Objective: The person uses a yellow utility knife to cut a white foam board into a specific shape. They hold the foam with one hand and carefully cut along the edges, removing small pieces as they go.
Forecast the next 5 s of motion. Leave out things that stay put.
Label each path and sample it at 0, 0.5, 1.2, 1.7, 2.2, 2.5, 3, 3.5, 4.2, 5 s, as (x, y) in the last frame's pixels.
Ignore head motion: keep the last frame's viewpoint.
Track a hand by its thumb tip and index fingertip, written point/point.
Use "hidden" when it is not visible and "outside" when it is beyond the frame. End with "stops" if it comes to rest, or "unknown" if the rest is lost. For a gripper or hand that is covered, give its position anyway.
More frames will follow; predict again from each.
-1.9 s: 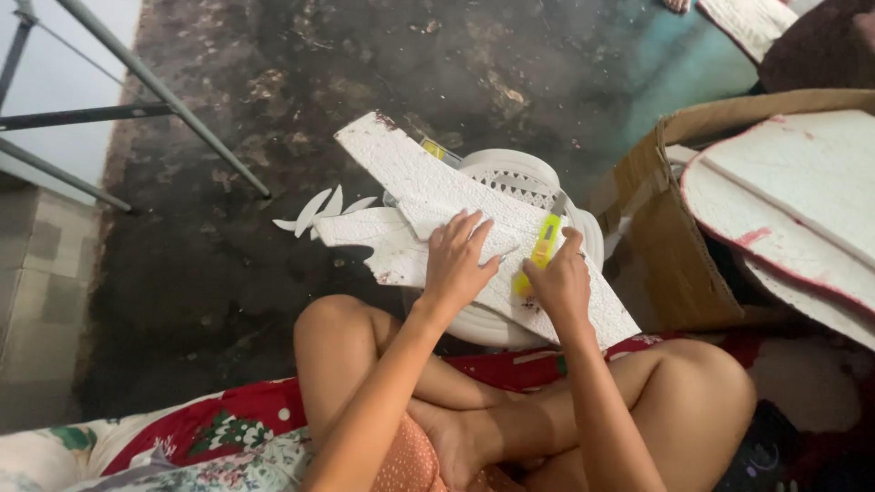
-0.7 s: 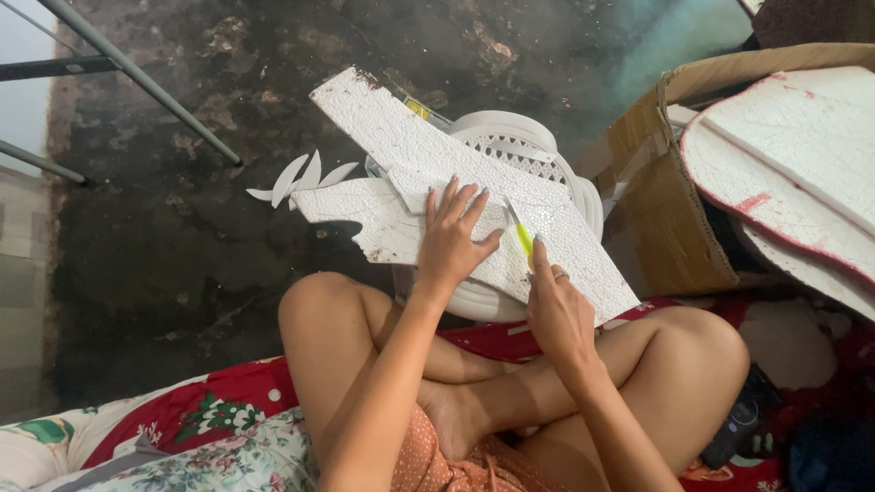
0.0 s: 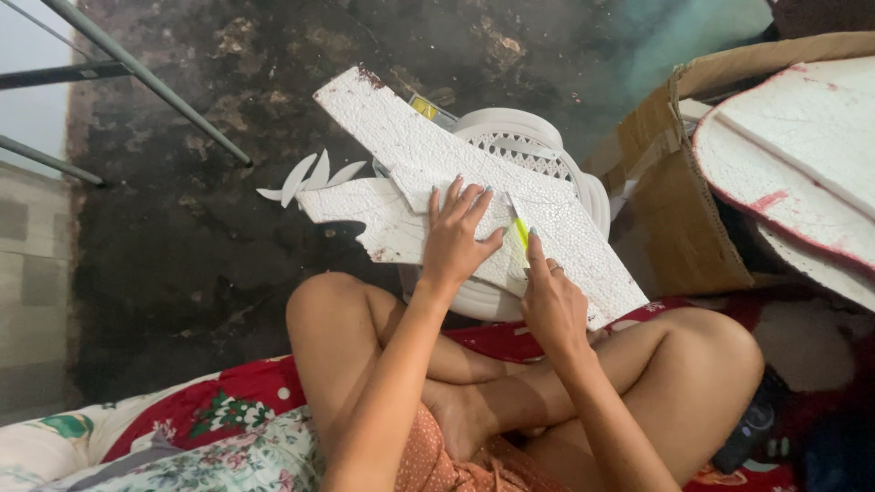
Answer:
yellow utility knife: (521, 231) (526, 238) (546, 257) (587, 214) (561, 210) (565, 231) (576, 225) (544, 164) (527, 164) (522, 156)
small angular white foam piece: (447, 197) (447, 196) (447, 195) (468, 183) (484, 181) (500, 189) (498, 190) (509, 192) (504, 195) (500, 193)
left hand: (502, 231)/(490, 194) (502, 229)/(490, 193) (501, 231)/(490, 192) (517, 238)/(523, 195) (522, 254)/(540, 214) (491, 185)/(463, 159) (493, 154)/(490, 155) (506, 157)/(495, 155) (505, 159)/(492, 157) (498, 159)/(490, 154)
right hand: (531, 274)/(533, 239) (536, 285)/(537, 246) (562, 304)/(559, 262) (561, 242)/(565, 225) (534, 236)/(534, 238) (535, 248)/(537, 248) (568, 250)/(562, 231) (543, 196)/(553, 158) (531, 195)/(538, 160) (520, 185)/(525, 151)

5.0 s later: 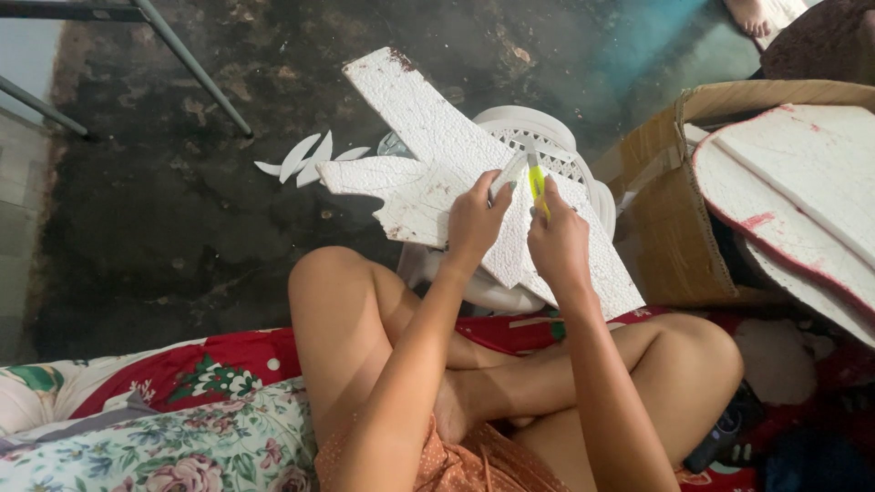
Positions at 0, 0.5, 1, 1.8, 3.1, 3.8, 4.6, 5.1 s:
yellow utility knife: (537, 184) (540, 191) (539, 187) (539, 189) (537, 207) (534, 208) (536, 228) (543, 213)
small angular white foam piece: (510, 219) (512, 221) (512, 219) (514, 220) (515, 219) (513, 219) (511, 219) (514, 199)
right hand: (533, 214)/(540, 179) (537, 214)/(543, 184) (537, 214)/(543, 185) (542, 210)/(547, 185) (534, 237)/(538, 205) (536, 236)/(536, 202) (540, 268)/(542, 230) (539, 248)/(547, 208)

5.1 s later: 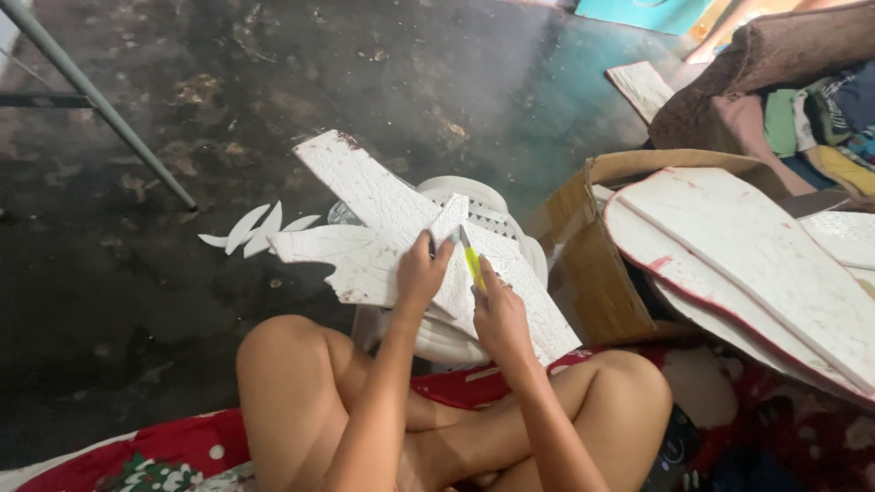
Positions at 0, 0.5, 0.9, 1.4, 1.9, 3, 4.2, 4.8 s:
yellow utility knife: (473, 262) (467, 257) (465, 253) (463, 246) (465, 257) (466, 286) stops
right hand: (472, 293)/(476, 258) (473, 289)/(474, 258) (468, 283)/(465, 253) (470, 273)/(467, 246) (478, 281)/(473, 254) (475, 316)/(472, 284) (474, 317)/(476, 277) (475, 318)/(481, 281)

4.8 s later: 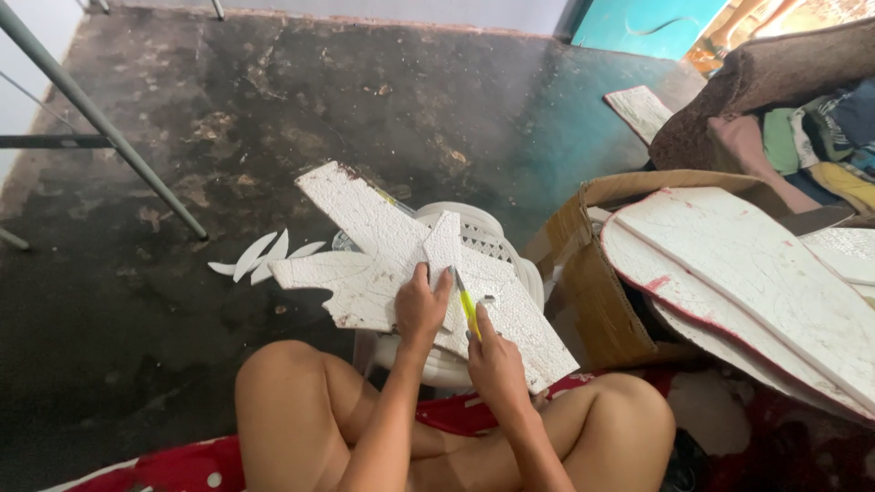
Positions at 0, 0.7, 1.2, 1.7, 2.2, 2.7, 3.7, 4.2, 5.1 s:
yellow utility knife: (469, 309) (470, 300) (465, 300) (469, 313) (467, 320) (465, 324) (477, 347) (501, 279) (500, 249)
small angular white foam piece: (442, 265) (443, 257) (444, 253) (442, 255) (441, 255) (440, 257) (436, 256) (438, 252) (421, 266)
thin white foam strip: hidden hidden hidden hidden hidden hidden (466, 262) (466, 262) (505, 216)
left hand: (447, 272)/(433, 279) (447, 265)/(431, 265) (449, 263)/(432, 266) (448, 262)/(431, 264) (447, 263)/(431, 266) (446, 263)/(432, 266) (446, 259)/(431, 264) (446, 253)/(431, 257) (429, 271)/(417, 275)
right hand: (474, 340)/(480, 303) (479, 335)/(476, 303) (471, 327)/(469, 301) (475, 343)/(471, 312) (477, 359)/(471, 326) (471, 359)/(470, 330) (485, 382)/(483, 347) (481, 297)/(494, 295) (494, 278)/(506, 265)

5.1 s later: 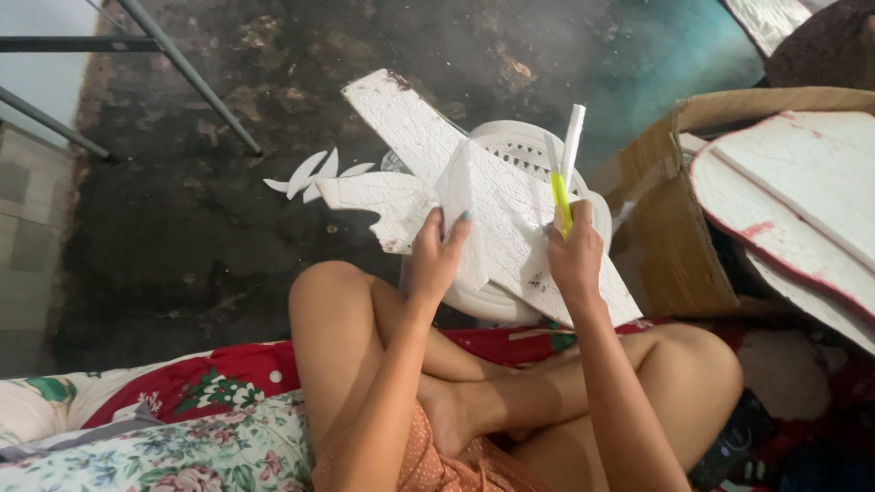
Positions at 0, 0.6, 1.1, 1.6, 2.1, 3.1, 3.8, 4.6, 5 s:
yellow utility knife: (559, 194) (659, 184) (559, 213) (559, 264) (549, 244) (544, 225) (542, 233) (542, 247) (540, 242)
small angular white foam piece: (462, 210) (476, 232) (506, 225) (506, 257) (506, 270) stops
thin white foam strip: (570, 153) (658, 167) hidden hidden hidden hidden hidden hidden hidden
left hand: (470, 219)/(458, 221) (480, 259)/(473, 224) (492, 220)/(483, 190) (511, 225)/(496, 203) (521, 238)/(514, 211) stops
right hand: (548, 229)/(564, 215) (641, 219)/(659, 197) (555, 242)/(556, 223) (533, 288)/(541, 288) (553, 281)/(558, 244) (558, 257)/(553, 226) (558, 269)/(553, 237) (554, 286)/(552, 254) (553, 277)/(549, 244)

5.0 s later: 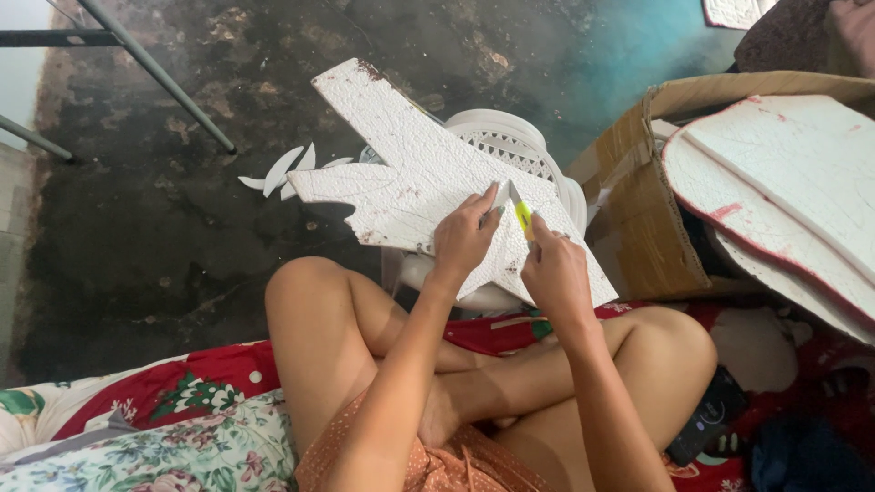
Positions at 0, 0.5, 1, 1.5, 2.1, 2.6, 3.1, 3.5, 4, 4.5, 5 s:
yellow utility knife: (522, 216) (519, 207) (521, 217) (521, 228) (521, 240) (521, 248) (522, 245) (518, 237) (520, 240) (564, 259) (517, 242)
left hand: (499, 210)/(497, 185) (500, 209)/(499, 184) (499, 210)/(499, 184) (496, 212)/(499, 186) (496, 212)/(496, 187) (499, 212)/(491, 194) (495, 208)/(487, 197) (496, 206)/(490, 195) (494, 203)/(486, 191) (490, 196)/(482, 190) (484, 200)/(477, 193)
right hand: (535, 249)/(531, 219) (531, 237)/(526, 209) (531, 251)/(526, 221) (534, 261)/(529, 232) (531, 275)/(529, 244) (531, 281)/(529, 249) (537, 281)/(532, 247) (528, 274)/(523, 241) (529, 277)/(527, 244) (569, 296)/(576, 257) (522, 282)/(525, 241)

